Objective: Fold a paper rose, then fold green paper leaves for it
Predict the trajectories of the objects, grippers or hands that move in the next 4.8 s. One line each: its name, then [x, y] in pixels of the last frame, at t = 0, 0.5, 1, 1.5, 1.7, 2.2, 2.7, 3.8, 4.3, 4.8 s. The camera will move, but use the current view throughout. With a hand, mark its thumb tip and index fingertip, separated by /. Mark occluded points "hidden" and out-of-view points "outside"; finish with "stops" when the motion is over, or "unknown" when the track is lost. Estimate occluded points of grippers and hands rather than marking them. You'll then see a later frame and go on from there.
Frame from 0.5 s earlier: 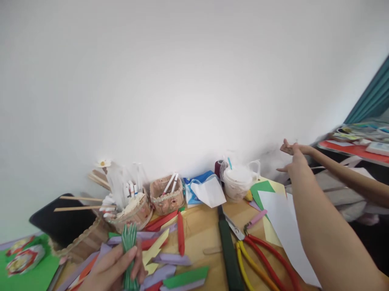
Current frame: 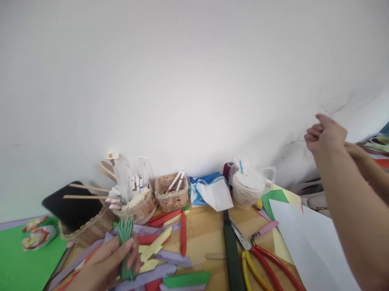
bundle of folded green paper leaves: [126, 244] outside outside outside outside [103, 285] [101, 252] [119, 243] [87, 270] [102, 263]
tangle of thin wire: [325, 117] [285, 36] [215, 171] [213, 174] [205, 175] [207, 174] [176, 178] [159, 186] stops
left hand: [136, 241]/[132, 256] [90, 281]/outside outside outside outside [115, 278]/outside [110, 247]/[112, 263] [118, 251]/[119, 265] [93, 254]/[100, 268] [107, 252]/[113, 269]
right hand: [315, 115]/[311, 114] outside/[219, 60] [199, 165]/[202, 164] [227, 175]/[226, 176] [229, 229]/[228, 232] [198, 239]/[197, 246] [135, 224]/[141, 217] [109, 242]/[121, 230] [123, 225]/[128, 213] [109, 240]/[120, 225]

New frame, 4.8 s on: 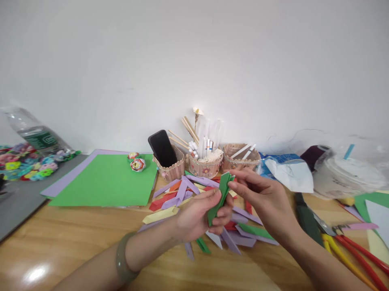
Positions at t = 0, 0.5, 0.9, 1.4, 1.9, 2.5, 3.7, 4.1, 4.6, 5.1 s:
bundle of folded green paper leaves: [220, 197] [220, 198] [223, 202] [221, 200] [222, 204] [230, 188] [222, 180] [230, 186] [233, 190] [224, 180]
tangle of thin wire: [296, 146] [294, 147] [293, 146] [292, 146] [291, 147] [294, 147] [294, 149] [294, 150] [290, 150] [288, 151]
left hand: [223, 191]/[232, 205] [224, 190]/[231, 205] [228, 194]/[232, 212] [226, 191]/[227, 210] [226, 194]/[227, 213] [230, 196]/[232, 200] [215, 187]/[217, 190] [221, 192]/[227, 195] [224, 196]/[230, 200] [215, 178]/[214, 193]
right hand: [228, 182]/[224, 174] [229, 182]/[227, 180] [231, 184]/[227, 177] [236, 179]/[227, 170] [227, 192]/[218, 184] [229, 184]/[232, 189] [249, 172]/[238, 169] [218, 205]/[227, 231] [226, 196]/[248, 217] [227, 196]/[228, 206]

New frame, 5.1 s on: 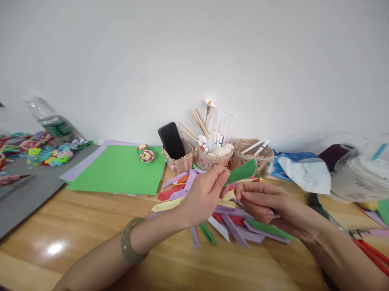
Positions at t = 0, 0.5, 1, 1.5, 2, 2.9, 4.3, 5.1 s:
bundle of folded green paper leaves: [238, 174] [247, 186] [255, 214] [242, 195] [231, 179] [243, 198] [237, 193] [233, 183]
tangle of thin wire: [315, 145] [313, 144] [316, 148] [313, 149] [306, 147] [311, 151] [312, 150] [308, 151]
left hand: [229, 172]/[227, 187] [238, 179]/[232, 188] [242, 200]/[235, 209] [228, 186]/[227, 192] [225, 171]/[222, 181] [234, 194]/[226, 193] [243, 187]/[249, 183] [236, 192]/[231, 194]
right hand: [240, 190]/[241, 201] [244, 198]/[237, 202] [246, 195]/[250, 205] [240, 191]/[234, 197] [239, 196]/[230, 199] [242, 197]/[236, 200] [247, 191]/[243, 189] [251, 190]/[246, 194]

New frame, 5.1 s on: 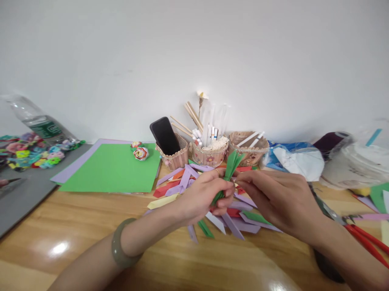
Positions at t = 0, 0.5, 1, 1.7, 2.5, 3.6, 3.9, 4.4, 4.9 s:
bundle of folded green paper leaves: [227, 176] [220, 169] [225, 174] [237, 194] [238, 184] [237, 182] [243, 189] [237, 194] [241, 177]
tangle of thin wire: [303, 139] [310, 138] [312, 136] [311, 137] [311, 137] [312, 135] stops
left hand: [230, 184]/[225, 186] [231, 176]/[227, 176] [235, 184]/[232, 174] [246, 195]/[256, 213] [245, 194]/[241, 204] [244, 189]/[240, 190] [250, 201]/[247, 213] [231, 167]/[258, 196] [235, 187]/[236, 198]
right hand: [245, 181]/[241, 186] [249, 191]/[232, 179] [280, 146]/[265, 142] [240, 184]/[237, 185] [240, 181]/[227, 161] [245, 181]/[237, 164] [245, 187]/[231, 175] [249, 179]/[246, 188] [253, 166]/[249, 173]

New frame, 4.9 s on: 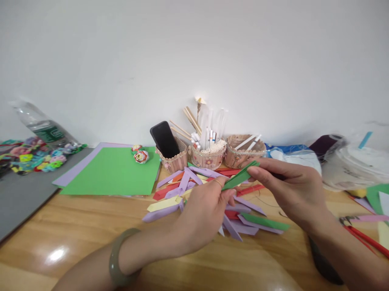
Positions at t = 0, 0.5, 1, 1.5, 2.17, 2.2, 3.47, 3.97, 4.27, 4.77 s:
bundle of folded green paper leaves: [237, 179] [239, 180] [225, 175] [229, 176] [227, 168] [227, 168] [253, 202] [234, 174] [227, 170] [223, 171]
tangle of thin wire: [301, 140] [300, 140] [298, 140] [295, 140] [297, 139] [297, 139] [302, 142] [299, 140] [294, 139] [292, 139]
left hand: [231, 188]/[233, 199] [234, 187]/[236, 200] [223, 181]/[227, 191] [227, 183]/[229, 193] unknown
right hand: [247, 168]/[244, 174] [245, 166]/[244, 173] [249, 168]/[245, 176] [259, 160]/[252, 164] [230, 181]/[226, 180] [230, 181]/[227, 181] [245, 181]/[247, 192] [238, 185]/[228, 187] [237, 188]/[225, 183] [240, 191]/[223, 185]

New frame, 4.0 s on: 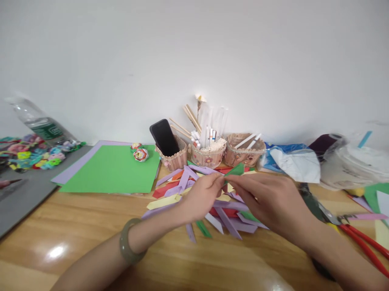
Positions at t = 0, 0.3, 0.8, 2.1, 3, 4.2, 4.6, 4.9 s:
bundle of folded green paper leaves: [233, 173] [226, 169] [223, 169] [230, 176] [221, 188] [221, 176] [231, 169] [235, 196]
tangle of thin wire: [300, 139] [295, 138] [293, 137] [298, 140] [291, 141] [285, 142] [282, 142] [280, 141]
left hand: [225, 176]/[225, 191] [225, 168]/[218, 184] [221, 167]/[217, 183] [220, 160]/[223, 182] [230, 185]/[227, 188] [205, 148]/[224, 179] [232, 189]/[229, 172] [225, 176]/[229, 184]
right hand: [238, 184]/[228, 185] [236, 187]/[225, 182] [239, 189]/[222, 183] [240, 181]/[235, 186] [240, 191]/[228, 186] [238, 187]/[228, 185] [240, 179]/[239, 183] [237, 183]/[239, 197]

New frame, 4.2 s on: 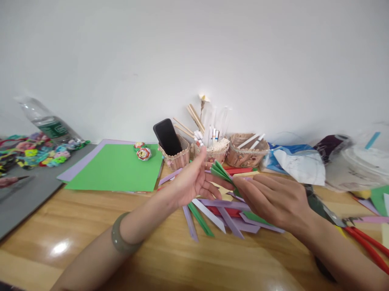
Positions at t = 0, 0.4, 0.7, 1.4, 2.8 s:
bundle of folded green paper leaves: [225, 175] [235, 168] [240, 196] [231, 188] [234, 187]
left hand: [209, 147]/[227, 178] [236, 188]/[233, 172] [229, 175]/[233, 183] [229, 180]/[231, 183] [213, 158]/[236, 218]
right hand: [242, 186]/[232, 185] [244, 178]/[242, 183] [242, 182]/[243, 196] [245, 181]/[241, 187] [249, 190]/[238, 186]

